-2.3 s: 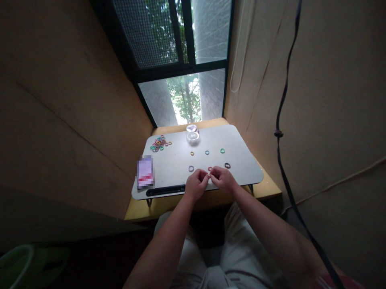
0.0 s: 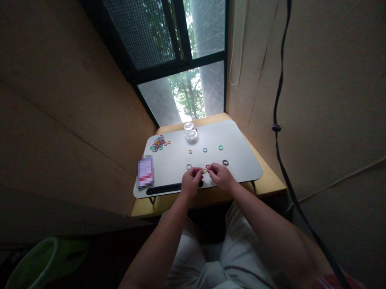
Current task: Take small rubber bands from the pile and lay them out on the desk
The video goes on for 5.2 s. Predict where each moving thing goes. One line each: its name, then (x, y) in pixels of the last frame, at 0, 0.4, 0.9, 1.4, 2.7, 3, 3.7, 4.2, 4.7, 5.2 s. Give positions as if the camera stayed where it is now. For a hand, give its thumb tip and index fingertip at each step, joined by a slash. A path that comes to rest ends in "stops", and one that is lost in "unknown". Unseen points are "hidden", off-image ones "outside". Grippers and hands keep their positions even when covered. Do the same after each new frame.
yellow rubber band: (204, 171) (191, 155) stops
pink rubber band: (166, 144) (166, 144) (166, 144) (166, 144) (165, 144) (173, 151) (201, 175) stops
left hand: (203, 170)/(203, 171) (190, 154)/(190, 156) (189, 150)/(189, 152) (186, 149)/(187, 153) (170, 148)/(170, 148) (169, 151)/(170, 150) (200, 174)/(202, 172) (201, 175)/(200, 173) (202, 174)/(202, 175) (202, 174)/(205, 173)
right hand: (208, 171)/(207, 173) (209, 171)/(209, 174) (209, 171)/(209, 174) (211, 173)/(208, 174) (214, 174)/(217, 177) (213, 174)/(216, 177) (203, 176)/(205, 177) stops

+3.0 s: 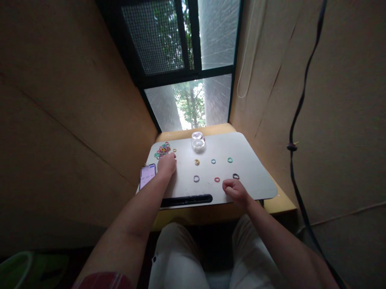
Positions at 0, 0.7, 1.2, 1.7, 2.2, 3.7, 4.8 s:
pink rubber band: (180, 160) (213, 191) (212, 193) (213, 192) (214, 190) (214, 191) (216, 193)
left hand: (175, 159)/(175, 158) (210, 188)/(212, 187) (212, 190)/(210, 187) (213, 189)/(212, 190) (213, 189)/(215, 188) (212, 189)/(212, 190) (213, 190)/(212, 191)
right hand: (226, 190)/(229, 193) (214, 191)/(215, 193) (213, 190)/(216, 193) (214, 190)/(217, 193) (215, 189)/(217, 192) (215, 191)/(214, 194) (217, 190)/(218, 193)

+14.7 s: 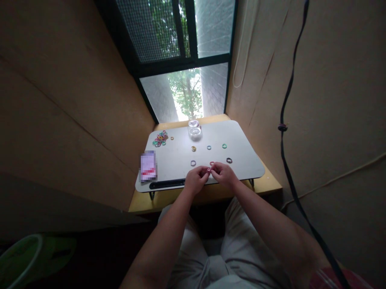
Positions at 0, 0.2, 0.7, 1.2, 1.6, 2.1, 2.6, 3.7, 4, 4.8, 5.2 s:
pink rubber band: (209, 170) (209, 170) (209, 171) (210, 171) (210, 170) (210, 171) (209, 171) (184, 151) hidden hidden hidden
left hand: (210, 172)/(210, 170) (209, 172)/(210, 170) (208, 170)/(210, 171) (210, 172)/(210, 174) (210, 172)/(210, 173) (210, 172)/(210, 173) (208, 173)/(209, 171) (181, 149)/(182, 150) (189, 155)/(189, 150) (193, 158)/(185, 148) (192, 157)/(185, 148)

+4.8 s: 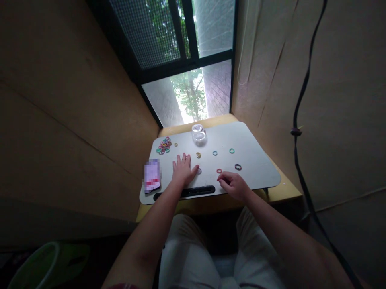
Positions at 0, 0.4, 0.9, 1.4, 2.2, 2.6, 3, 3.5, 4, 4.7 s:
red rubber band: hidden hidden hidden hidden hidden (171, 150) (217, 177) (219, 179) stops
left hand: (198, 166)/(190, 155) (197, 165)/(189, 155) (179, 154)/(173, 148) (166, 151)/(166, 147) (169, 148)/(169, 146) (175, 152)/(172, 148) (218, 179)/(215, 174) (219, 180)/(217, 180) (219, 181)/(217, 178) (216, 179)/(215, 178)

